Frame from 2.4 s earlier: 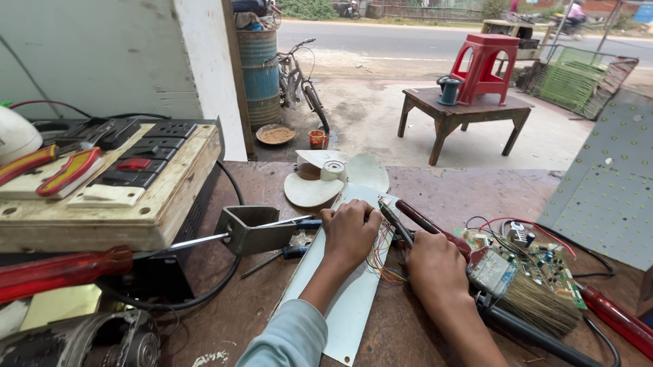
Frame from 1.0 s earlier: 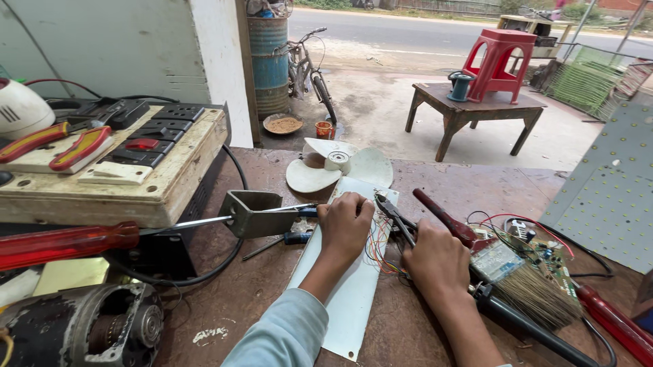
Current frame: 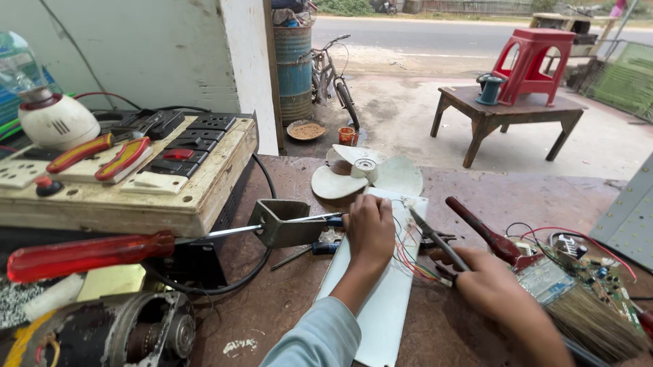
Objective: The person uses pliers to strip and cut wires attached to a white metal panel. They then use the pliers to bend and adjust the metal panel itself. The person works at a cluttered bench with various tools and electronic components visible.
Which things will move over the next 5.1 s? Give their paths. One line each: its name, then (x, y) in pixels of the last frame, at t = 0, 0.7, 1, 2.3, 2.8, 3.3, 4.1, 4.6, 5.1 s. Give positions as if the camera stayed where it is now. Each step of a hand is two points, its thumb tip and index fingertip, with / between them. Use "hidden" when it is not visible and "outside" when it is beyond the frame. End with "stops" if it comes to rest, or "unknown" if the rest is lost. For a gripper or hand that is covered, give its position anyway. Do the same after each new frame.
black cutting pliers: (437, 240) (430, 224) (430, 224) (433, 226) (433, 230) (436, 230) (430, 228) (436, 229) (436, 230)
left hand: (387, 200)/(383, 208) (395, 202)/(393, 212) (396, 206)/(392, 217) (404, 220)/(405, 217) (404, 223)/(407, 218) (402, 215)/(402, 220) (401, 209)/(402, 228) (409, 208)/(405, 228) (409, 211)/(403, 226)
right hand: (460, 281)/(441, 258) (448, 266)/(447, 229) (455, 260)/(449, 239) (456, 264)/(452, 239) (460, 264)/(453, 242) (459, 269)/(454, 241) (450, 257)/(450, 245) (440, 256)/(475, 251) (462, 255)/(466, 259)

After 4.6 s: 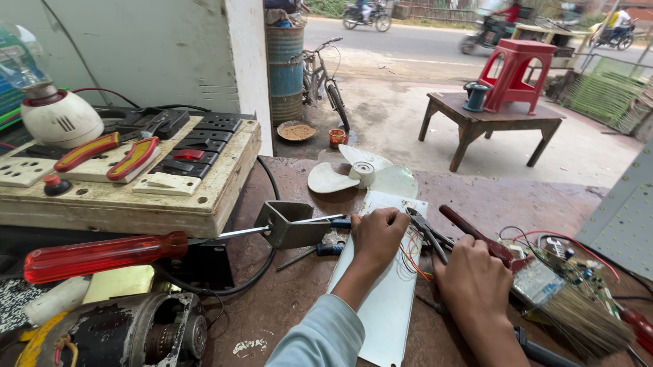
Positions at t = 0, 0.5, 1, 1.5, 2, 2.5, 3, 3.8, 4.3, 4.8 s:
black cutting pliers: (431, 233) (430, 235) (425, 235) (430, 235) (427, 236) (430, 235) (434, 230) (442, 216) (429, 221) (424, 224)
long white metal panel: (380, 278) (377, 283) (372, 282) (374, 282) (375, 285) (375, 285) (376, 284) (365, 276) stops
bundle of thin colored wires: (411, 255) (412, 254) (409, 255) (401, 252) (402, 253) (401, 250) (398, 230) (396, 229) (395, 224) (387, 231)
left hand: (405, 213)/(401, 233) (405, 216)/(399, 230) (395, 216)/(389, 235) (389, 209)/(381, 233) (392, 213)/(382, 237) (388, 207)/(378, 232) (383, 190)/(401, 194) (378, 210)/(373, 215) (382, 207)/(380, 225) (363, 200)/(366, 220)
right hand: (434, 260)/(468, 256) (455, 260)/(459, 263) (425, 252)/(459, 253) (461, 246)/(466, 254) (464, 255)/(459, 257) (469, 261)/(473, 243) (458, 265)/(462, 247) (431, 255)/(413, 231) (426, 261)/(410, 245) (422, 261)/(403, 245)

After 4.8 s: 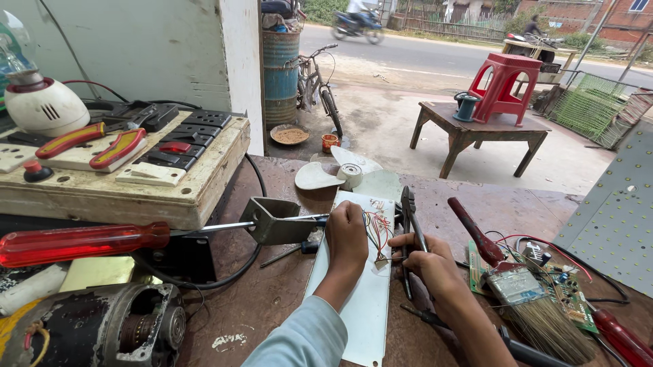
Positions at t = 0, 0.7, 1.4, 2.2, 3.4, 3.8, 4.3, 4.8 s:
black cutting pliers: (412, 226) (420, 222) (418, 223) (388, 232) (415, 224) (414, 222) (405, 225) (425, 225)
long white metal panel: (354, 275) (354, 279) (353, 279) (358, 282) (341, 281) (341, 279) (349, 277) (359, 284)
bundle of thin colored wires: (375, 232) (364, 223) (356, 215) (357, 217) (389, 255) (382, 250) (366, 233) (388, 244)
left hand: (353, 201)/(355, 221) (341, 193)/(349, 191) (343, 189)/(354, 203) (355, 194)/(352, 218) (388, 270)/(372, 242) (388, 259)/(373, 249) (369, 219)/(372, 224) (388, 229)/(382, 240)
right hand: (409, 263)/(391, 247) (412, 254)/(395, 240) (411, 256)/(395, 245) (401, 262)/(384, 242) (413, 250)/(400, 240) (414, 252)/(400, 240) (407, 252)/(393, 239) (416, 242)/(408, 238)

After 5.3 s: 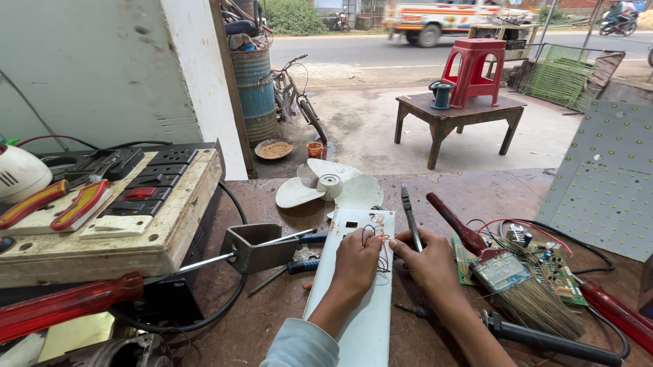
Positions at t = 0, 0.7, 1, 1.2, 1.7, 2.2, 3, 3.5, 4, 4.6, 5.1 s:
black cutting pliers: (412, 223) (406, 225) (407, 226) (405, 226) (400, 227) (400, 227) (399, 227) (403, 225) (402, 226) (398, 227) (396, 224)
bundle of thin colored wires: (377, 249) (371, 244) (371, 240) (369, 243) (369, 241) (370, 240) (369, 236) (348, 234) (342, 231) (338, 214) (346, 211)
left hand: (378, 236)/(373, 249) (369, 232)/(373, 248) (375, 226)/(380, 231) (373, 224)/(384, 224) (370, 220)/(378, 234) (372, 219)/(380, 235) (363, 219)/(374, 235) (339, 219)/(353, 226) (325, 217)/(339, 224) (334, 190)/(344, 213) (346, 186)/(357, 208)

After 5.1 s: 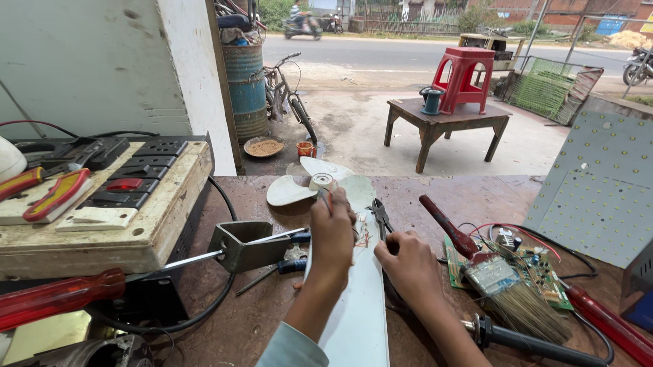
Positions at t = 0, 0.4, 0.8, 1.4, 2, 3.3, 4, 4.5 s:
black cutting pliers: (385, 226) (382, 229) (387, 230) (395, 221) (390, 220) (389, 242) (393, 240) (384, 245)
long white metal panel: (348, 288) (347, 280) (344, 301) (343, 298) (348, 293) (339, 288) stops
bundle of thin colored wires: (337, 211) (333, 223) (343, 233) (349, 236) (353, 224) (350, 228) (357, 227) (349, 223)
left hand: (337, 186)/(348, 209) (349, 217)/(327, 222) (343, 246)/(334, 245) (347, 258)/(337, 243) (344, 242)/(339, 225) (342, 232)/(341, 228) (354, 225)/(342, 227) (350, 221)/(337, 229)
right hand: (380, 246)/(388, 243) (375, 248)/(389, 250) (379, 259)/(384, 252) (392, 260)/(377, 235) (401, 255)/(391, 230) (416, 254)/(403, 248) (410, 254)/(399, 246) (402, 263)/(404, 260)

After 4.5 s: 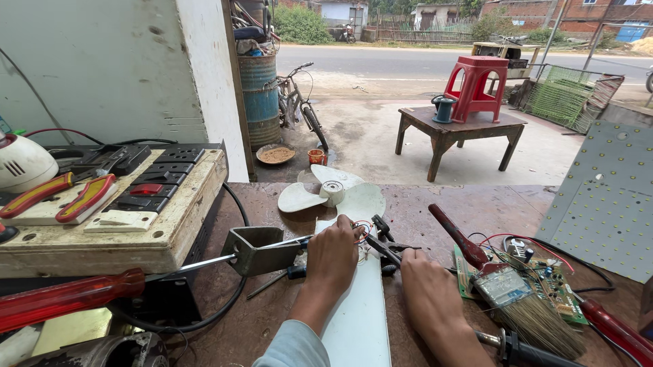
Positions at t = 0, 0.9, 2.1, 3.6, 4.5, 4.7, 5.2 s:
bundle of thin colored wires: (359, 231) (354, 232) (354, 223) (343, 217) stops
left hand: (360, 229)/(347, 237) (352, 236)/(341, 236) (358, 230)/(351, 224) (346, 222)/(341, 214) (345, 224)/(336, 211) (351, 227)/(343, 216) (355, 224)/(346, 213)
right hand: (412, 273)/(415, 269) (412, 277)/(417, 272) (431, 271)/(420, 256) (414, 275)/(412, 268) (414, 272)/(412, 273) (417, 271)/(411, 269) (417, 265)/(419, 256)

